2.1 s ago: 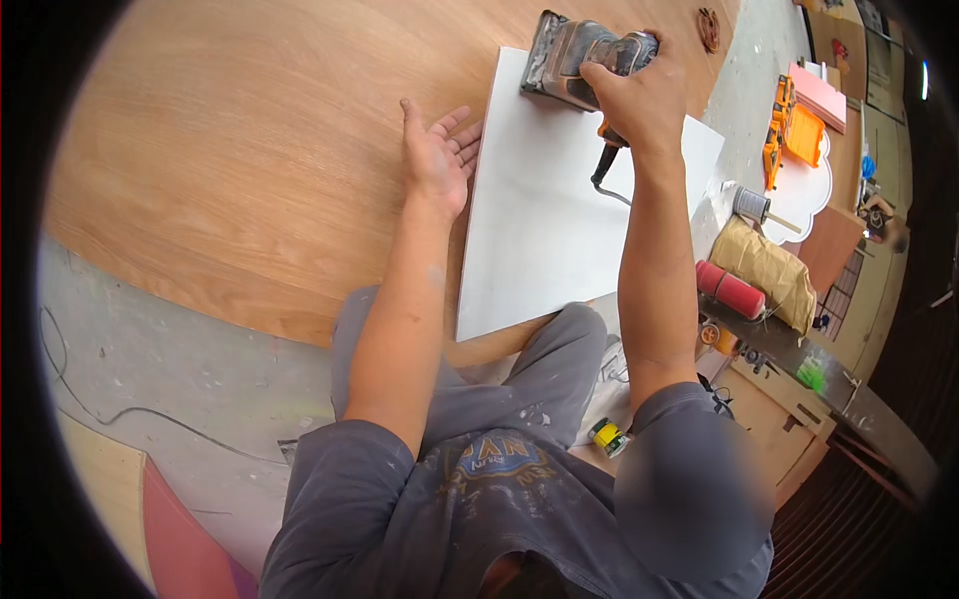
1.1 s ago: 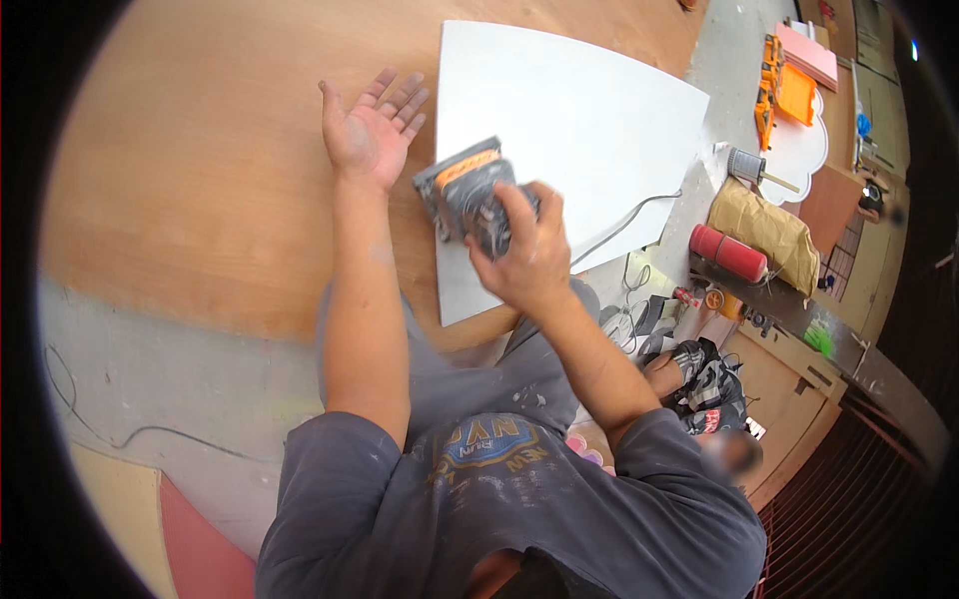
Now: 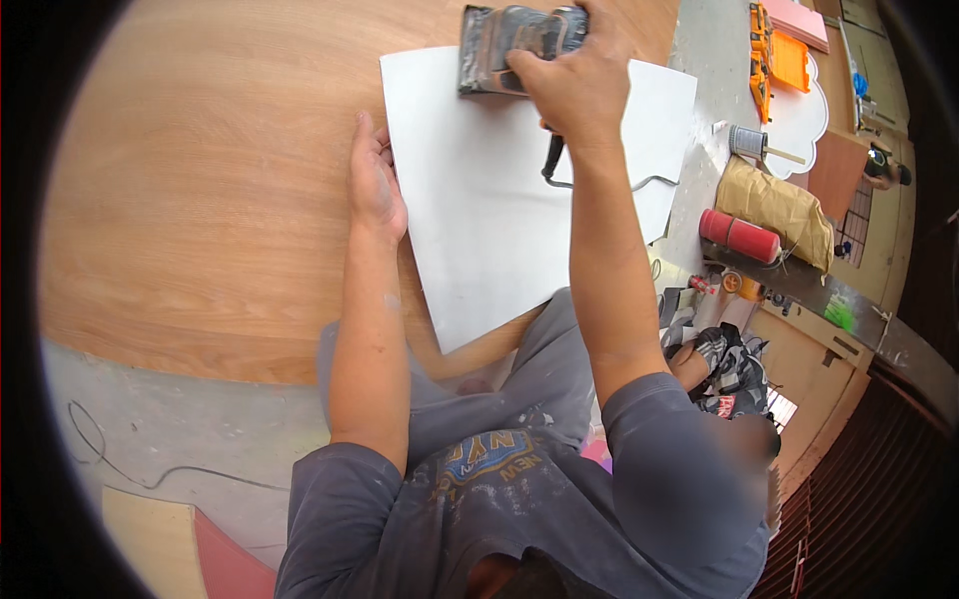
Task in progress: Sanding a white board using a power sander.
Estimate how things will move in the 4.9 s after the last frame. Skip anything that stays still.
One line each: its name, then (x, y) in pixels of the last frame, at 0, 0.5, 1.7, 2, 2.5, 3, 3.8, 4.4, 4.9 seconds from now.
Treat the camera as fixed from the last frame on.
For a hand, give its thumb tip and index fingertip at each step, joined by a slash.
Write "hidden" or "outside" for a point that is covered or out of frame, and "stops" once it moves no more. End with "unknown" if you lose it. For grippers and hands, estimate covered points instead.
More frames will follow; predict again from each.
gray and orange power sander: (514, 49) (553, 33) (523, 95) (533, 94) (517, 97) (577, 101) (637, 106) (586, 99) (559, 106)
white curved board: (517, 183) (515, 184) (512, 183) (511, 182) (509, 181) (508, 180) (530, 161) (526, 167) (519, 168)
left hand: (360, 110)/(411, 115) (351, 111)/(406, 116) (326, 122)/(395, 121) (330, 120)/(397, 122) (333, 120)/(397, 123) (336, 121)/(393, 121) (363, 108)/(389, 107) (372, 119)/(383, 123) (377, 123)/(385, 125)
right hand: (528, 57)/(585, 8) (575, 20)/(625, 3) (535, 118)/(569, 59) (546, 115)/(580, 55) (530, 118)/(570, 60) (587, 115)/(628, 80) (647, 106)/(687, 99) (599, 117)/(629, 75) (576, 134)/(598, 82)

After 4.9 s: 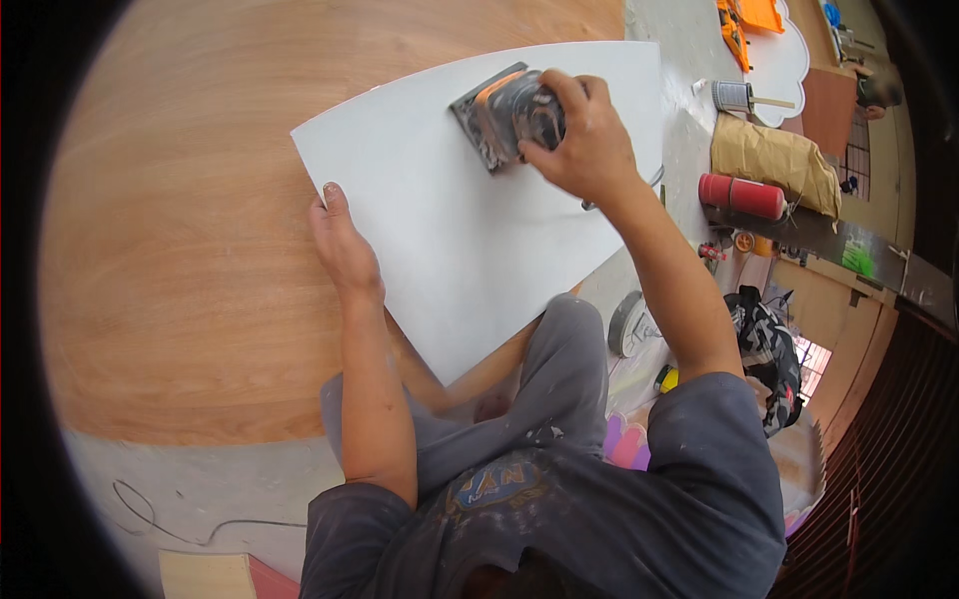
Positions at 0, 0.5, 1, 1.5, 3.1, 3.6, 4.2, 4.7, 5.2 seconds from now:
gray and orange power sander: (506, 115) (531, 96) (524, 105) (603, 86) (632, 83) (504, 165) (591, 181) (614, 86) (619, 160)
white curved board: (472, 198) (471, 198) (465, 194) (470, 192) (482, 174) (468, 172) (477, 162) (485, 157) (485, 157)
left hand: (324, 184)/(339, 177) (327, 188)/(341, 179) (319, 196)/(323, 187) (327, 189)/(322, 186) (305, 207)/(259, 199) (326, 165)/(272, 167) (319, 140)/(251, 155) (315, 181)/(250, 183) (398, 251)/(351, 245)
right hand: (531, 140)/(541, 79) (555, 123)/(557, 65) (549, 133)/(558, 73) (614, 96)/(648, 56) (656, 66)/(685, 55) (509, 181)/(547, 127) (592, 205)/(627, 154) (627, 97)/(653, 58) (622, 177)/(644, 133)

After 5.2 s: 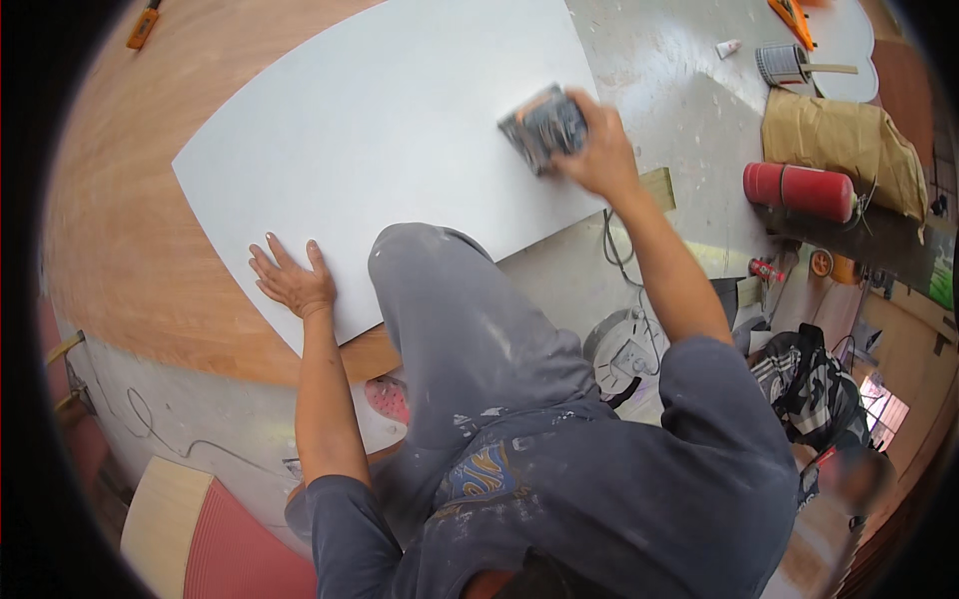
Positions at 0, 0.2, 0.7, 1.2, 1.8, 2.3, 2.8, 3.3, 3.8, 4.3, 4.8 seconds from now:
gray and orange power sander: (542, 129) (557, 149) (534, 33) (557, 112) (531, 33) (584, 162) (583, 88) (545, 50) (598, 169) (596, 113) (598, 215)
right hand: (559, 153)/(569, 87) (572, 176)/(578, 114) (550, 12)/outside (578, 138)/(571, 76) (544, 7)/outside (598, 186)/(611, 127) (599, 109)/(614, 48) (563, 34)/outside (612, 196)/(628, 140) (604, 139)/(630, 80) (598, 244)/(633, 195)

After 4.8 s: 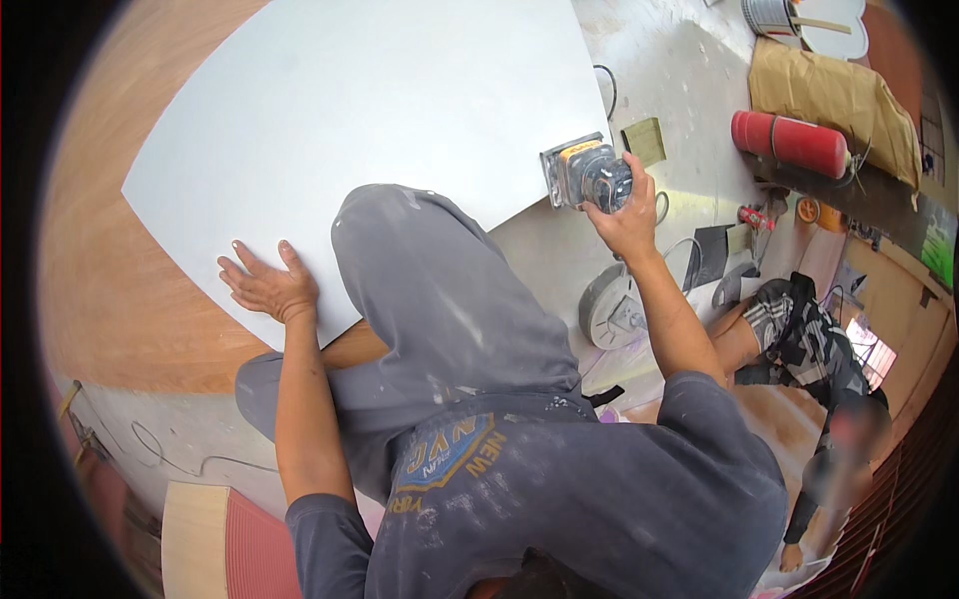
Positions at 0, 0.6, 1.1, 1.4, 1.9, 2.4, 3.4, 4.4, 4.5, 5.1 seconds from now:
gray and orange power sander: (586, 174) outside (381, 68) (495, 31) (524, 184) (543, 134) (462, 230) (404, 260) (399, 258) (306, 331)
white curved board: (370, 123) (370, 123) (370, 123) (370, 123) (370, 123) (370, 123) (392, 176) (381, 185) (379, 187) (421, 146)
left hand: (283, 241)/(231, 243) (290, 241)/(237, 241) (292, 241)/(238, 241) (292, 235)/(238, 236) (285, 227)/(233, 230) (284, 220)/(228, 222) (244, 249)/(190, 196) unknown
right hand: (588, 203)/(624, 151) (516, 15)/outside (414, 93)/(367, 22) (523, 28)/outside (547, 214)/(557, 157) (543, 157)/(579, 91) (480, 253)/(480, 183) (424, 276)/(426, 214) (418, 276)/(418, 214) (342, 340)/(285, 319)

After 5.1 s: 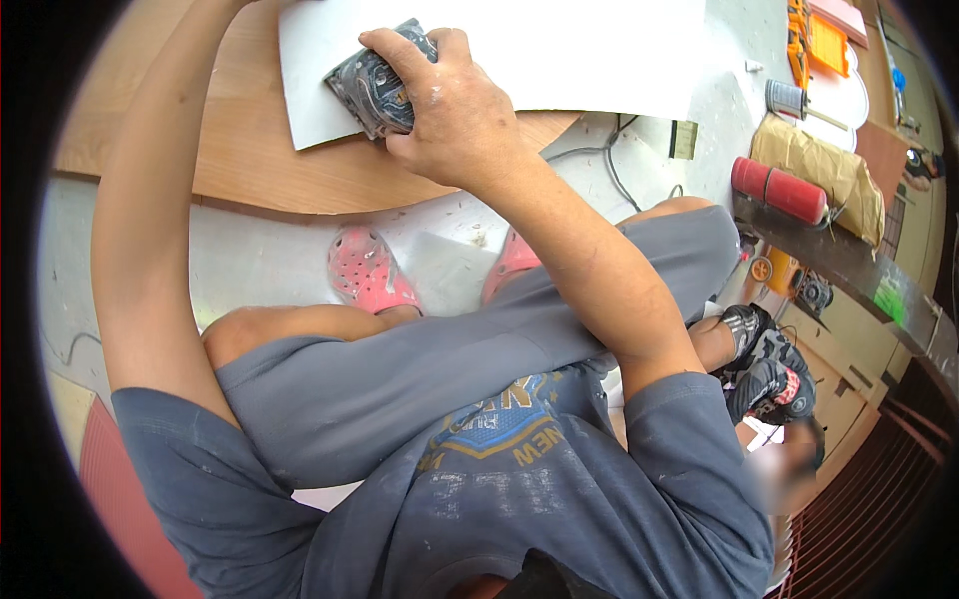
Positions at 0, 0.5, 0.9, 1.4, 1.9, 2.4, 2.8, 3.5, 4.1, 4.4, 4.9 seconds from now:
gray and orange power sander: (378, 82) (627, 23) (527, 53) (344, 83) (321, 53) (293, 71) (288, 133) (308, 119) (280, 103) (291, 146) (344, 46)
white curved board: (517, 45) (481, 42) (473, 16) outside outside outside outside outside outside outside outside
right hand: (402, 129)/(379, 42) (634, 28)/(686, 2) (538, 81)/(566, 1) (378, 106)/(321, 61) (366, 63)/(298, 19) (344, 82)/(265, 63) (342, 136)/(271, 153) (369, 121)/(299, 145) (327, 104)/(257, 116) (335, 164)/(288, 191) (376, 69)/outside

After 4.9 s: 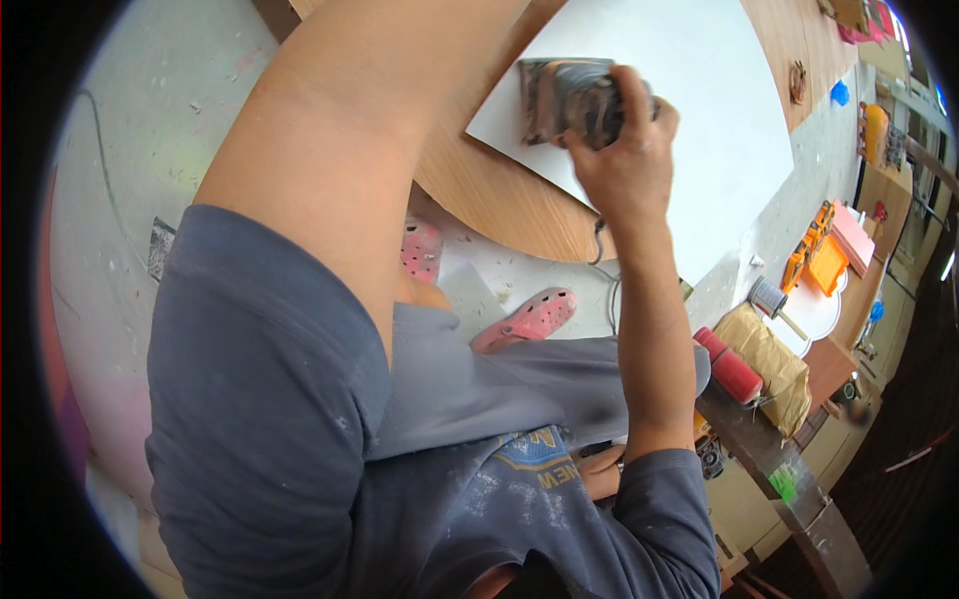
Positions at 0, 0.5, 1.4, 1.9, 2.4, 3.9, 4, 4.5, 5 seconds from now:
gray and orange power sander: (575, 102) (534, 94) (539, 75) (563, 69) (530, 141) (591, 166) (563, 135) (607, 204) (678, 258)
white curved board: (689, 112) (677, 117) (683, 121) (693, 127) (657, 123) (659, 187) (615, 168) (560, 92) (577, 111)
left hand: outside outside outside outside outside outside outside outside (563, 1)/outside
right hand: (576, 136)/(615, 68) (538, 135)/(551, 59) (539, 111)/(558, 32) (567, 100)/(596, 31) (524, 185)/(556, 115) (582, 190)/(654, 156) (532, 167)/(599, 111) (585, 223)/(642, 190) (681, 262)/(723, 274)

